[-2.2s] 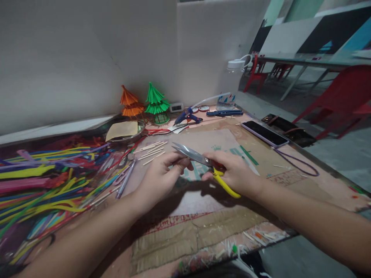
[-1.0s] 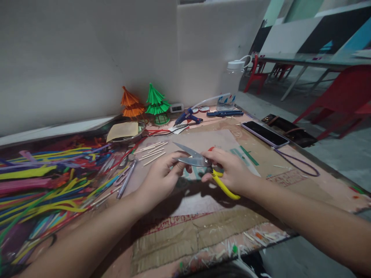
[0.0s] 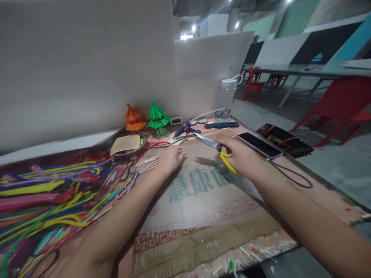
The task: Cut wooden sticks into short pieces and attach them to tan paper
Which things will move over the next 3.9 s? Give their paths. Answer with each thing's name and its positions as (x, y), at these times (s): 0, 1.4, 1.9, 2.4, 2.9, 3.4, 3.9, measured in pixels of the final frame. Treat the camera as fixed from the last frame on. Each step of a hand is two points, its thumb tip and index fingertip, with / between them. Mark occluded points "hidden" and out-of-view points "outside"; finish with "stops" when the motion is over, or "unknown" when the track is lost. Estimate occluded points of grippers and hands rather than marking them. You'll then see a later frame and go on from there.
scissors with yellow and red handles: (220, 148) (227, 146) stops
thin wooden stick: (180, 149) (171, 167) (170, 167) (168, 166) (165, 164) (170, 166) (170, 168)
left hand: (185, 154)/(182, 149) (170, 169)/(172, 171) (169, 167)/(170, 172) (171, 167)/(174, 166) (171, 167)/(177, 176) (176, 169)/(179, 182) (174, 170)/(181, 182)
right hand: (216, 155)/(215, 144) (203, 175)/(199, 197) (195, 180)/(198, 193) (195, 176)/(196, 185) (168, 165)/(162, 166) (169, 167)/(173, 170) (170, 169)/(173, 171)

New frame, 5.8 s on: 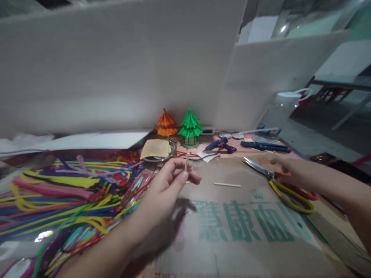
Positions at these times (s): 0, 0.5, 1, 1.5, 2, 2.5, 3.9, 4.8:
scissors with yellow and red handles: (275, 179) (278, 183) (285, 189) (256, 201) (258, 204) (256, 204) (270, 201) (254, 205)
thin wooden stick: (187, 164) (198, 151) (217, 167) (223, 174) (228, 179) (228, 180) (232, 182) (229, 179)
left hand: (188, 171)/(190, 170) (198, 152)/(210, 154) (226, 173)/(227, 167) (223, 178)/(230, 180) (223, 185)/(231, 186) (226, 186)/(230, 191) (226, 186)/(235, 188) (225, 184)/(228, 185)

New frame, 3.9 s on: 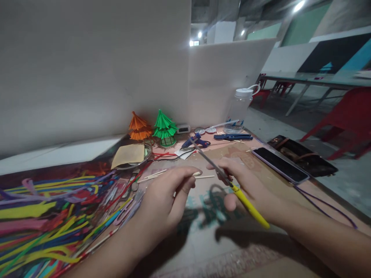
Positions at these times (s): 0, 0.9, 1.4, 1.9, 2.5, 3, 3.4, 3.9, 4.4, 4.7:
scissors with yellow and red handles: (230, 184) (221, 191) (221, 191) (221, 192) (221, 192) (221, 191) (221, 192) (221, 193) stops
right hand: (216, 203)/(205, 172) (205, 212)/(198, 184) (209, 208)/(199, 188) (209, 210)/(201, 190) (205, 213)/(198, 190) (211, 215)/(197, 188) unknown

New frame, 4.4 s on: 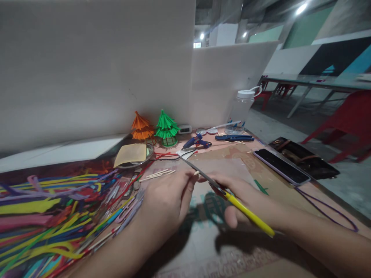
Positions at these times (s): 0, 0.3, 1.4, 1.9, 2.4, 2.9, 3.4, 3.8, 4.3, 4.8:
scissors with yellow and red handles: (223, 193) (224, 194) (223, 194) (221, 176) (215, 165) (216, 166) (219, 176) (211, 191) (218, 188) (223, 182)
thin wooden stick: (195, 174) (195, 173) (192, 171) (186, 162) (188, 176) (185, 177) stops
thin wooden stick: hidden hidden hidden hidden hidden hidden (175, 168) (181, 176) (174, 170) (173, 193)
left hand: (193, 180)/(196, 178) (193, 178)/(196, 179) (187, 175)/(195, 178) (182, 165)/(185, 166) (179, 169)/(184, 164) (163, 185)/(163, 188) (169, 171)/(177, 164) (177, 174)/(181, 183) (170, 170)/(175, 178) (178, 183)/(172, 180)
right hand: (214, 233)/(194, 183) (212, 233)/(193, 182) (207, 214)/(198, 190) (207, 184)/(207, 175) (209, 171)/(211, 162) (209, 171)/(211, 161) (209, 188)/(204, 166) (206, 210)/(196, 186) (207, 200)/(199, 179) (213, 196)/(209, 179)

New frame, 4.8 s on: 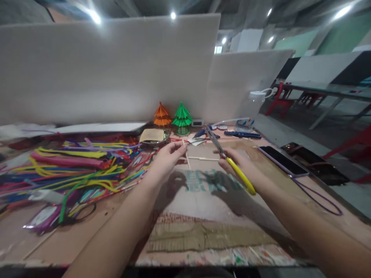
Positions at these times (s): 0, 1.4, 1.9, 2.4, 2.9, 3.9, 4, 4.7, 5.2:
scissors with yellow and red handles: (224, 156) (214, 179) (214, 178) (215, 178) (214, 178) (228, 154) (228, 153) (224, 157) (221, 167)
thin wooden stick: (186, 154) (193, 157) (196, 161) (197, 162) (195, 162) (195, 159) (200, 153) stops
left hand: (192, 145)/(186, 148) (196, 156)/(197, 164) (195, 163)/(199, 166) (196, 163)/(199, 166) (194, 165)/(198, 165) (196, 163)/(195, 161) (203, 159)/(201, 154) (179, 158)/(177, 153) (189, 157)/(196, 155)
right hand: (215, 162)/(214, 155) (202, 184)/(201, 169) (204, 184)/(201, 170) (203, 184)/(201, 171) (203, 185)/(201, 172) (218, 156)/(222, 148) (218, 156)/(222, 148) (214, 160)/(218, 155) (212, 172)/(207, 163)

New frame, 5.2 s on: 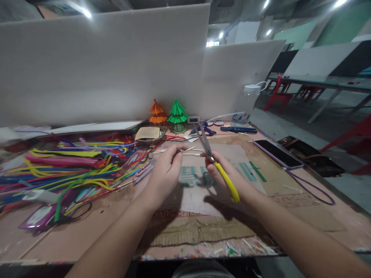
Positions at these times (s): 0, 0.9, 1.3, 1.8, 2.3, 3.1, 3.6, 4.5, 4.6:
scissors with yellow and red handles: (213, 161) (206, 171) (206, 172) (207, 173) (208, 170) (206, 173) stops
thin wooden stick: (187, 150) (187, 156) (188, 156) (188, 157) (186, 154) stops
left hand: (181, 152)/(189, 149) (183, 160)/(188, 157) (184, 160)/(189, 158) (184, 162)/(190, 159) (184, 158)/(187, 155) (184, 160)/(187, 158) stops
right hand: (205, 166)/(201, 158) (195, 180)/(195, 166) (197, 181)/(193, 165) (195, 179)/(194, 170) (197, 177)/(195, 164) (194, 181)/(192, 167) (193, 180)/(193, 172) (194, 181)/(192, 167) (194, 181)/(193, 167)

